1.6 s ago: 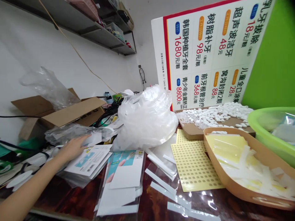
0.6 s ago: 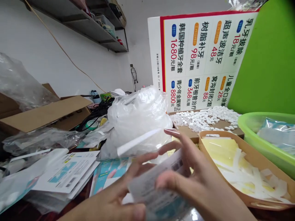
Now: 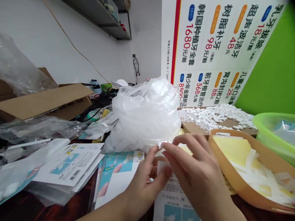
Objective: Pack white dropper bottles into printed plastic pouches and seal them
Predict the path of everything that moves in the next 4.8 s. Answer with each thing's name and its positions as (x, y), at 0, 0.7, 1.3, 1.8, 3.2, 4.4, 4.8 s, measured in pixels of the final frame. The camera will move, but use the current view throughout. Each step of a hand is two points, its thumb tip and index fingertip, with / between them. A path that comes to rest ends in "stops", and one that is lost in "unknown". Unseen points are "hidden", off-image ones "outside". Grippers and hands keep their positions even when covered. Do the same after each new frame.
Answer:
printed plastic pouch with white card: (174, 193) (172, 198) (179, 200) (176, 205) (181, 174) (175, 193) (177, 193)
white adhesive liner strip: (162, 145) (163, 146) (172, 150) hidden hidden hidden hidden
left hand: (171, 166)/(170, 147) (169, 174)/(171, 150) (172, 172)/(172, 153) (174, 170)/(176, 155) (163, 149)/(169, 151) (167, 159)/(169, 157) (165, 157)/(165, 154)
right hand: (173, 151)/(164, 149) (170, 154)/(166, 161) (182, 152)/(181, 152) (174, 154)/(170, 162) (268, 145)/(267, 129) (175, 165)/(170, 157) (177, 162)/(172, 154)

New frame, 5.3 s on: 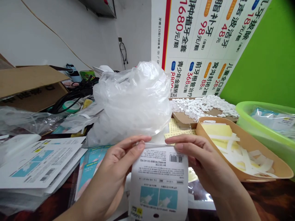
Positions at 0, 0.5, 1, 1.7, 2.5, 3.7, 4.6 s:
printed plastic pouch with white card: (159, 183) (163, 181) (168, 186) (167, 182) (170, 182) (159, 161) (158, 173)
left hand: (149, 142)/(150, 139) (149, 142)/(152, 139) (146, 146)/(154, 142) (140, 146)/(138, 156) (137, 144)/(141, 157) (137, 145)/(126, 149) (145, 143)/(150, 143)
right hand: (173, 146)/(169, 143) (171, 149)/(167, 142) (183, 144)/(186, 141) (189, 147)/(197, 153) (186, 151)/(200, 160) (181, 131)/(176, 139) (171, 147)/(168, 154)

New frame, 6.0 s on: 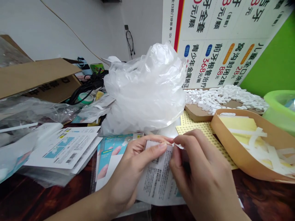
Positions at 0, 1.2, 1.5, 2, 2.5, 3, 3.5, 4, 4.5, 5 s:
printed plastic pouch with white card: (164, 175) (168, 168) (167, 170) (177, 164) (193, 144) (184, 143) (181, 152) (181, 150) stops
left hand: (170, 143)/(173, 146) (173, 159)/(171, 147) (172, 142)/(170, 151) (179, 157)/(182, 142) (151, 134)/(157, 124) (175, 147)/(167, 146) (177, 147)/(175, 148) (177, 145)/(177, 144) (173, 140)/(177, 133) (173, 146)/(177, 147)
right hand: (176, 147)/(173, 153) (176, 140)/(186, 161) (177, 141)/(186, 160) (190, 134)/(198, 157) (226, 119)/(238, 149) (206, 120)/(199, 137) (193, 125)/(188, 141) (195, 125)/(192, 141) stops

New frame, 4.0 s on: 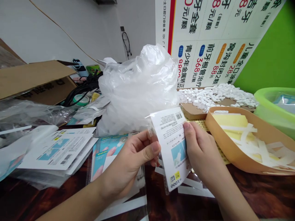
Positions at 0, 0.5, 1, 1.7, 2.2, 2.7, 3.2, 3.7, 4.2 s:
printed plastic pouch with white card: (171, 147) (171, 146) (173, 147) (166, 149) (168, 147) (168, 148) (168, 150) (171, 162) (177, 165)
left hand: (165, 142)/(166, 141) (162, 138)/(166, 131) (163, 144)/(168, 145) (155, 142)/(152, 155) (161, 137)/(165, 140) (162, 141)/(165, 147) (150, 135)/(148, 148) (163, 142)/(155, 140) (170, 150)/(163, 158)
right hand: (185, 123)/(183, 139) (186, 123)/(185, 140) (186, 123)/(186, 139) (181, 128)/(181, 124) (171, 133)/(176, 116) (172, 138)/(174, 119) (173, 131)/(178, 117) (181, 126)/(184, 121) (182, 125)/(185, 123)

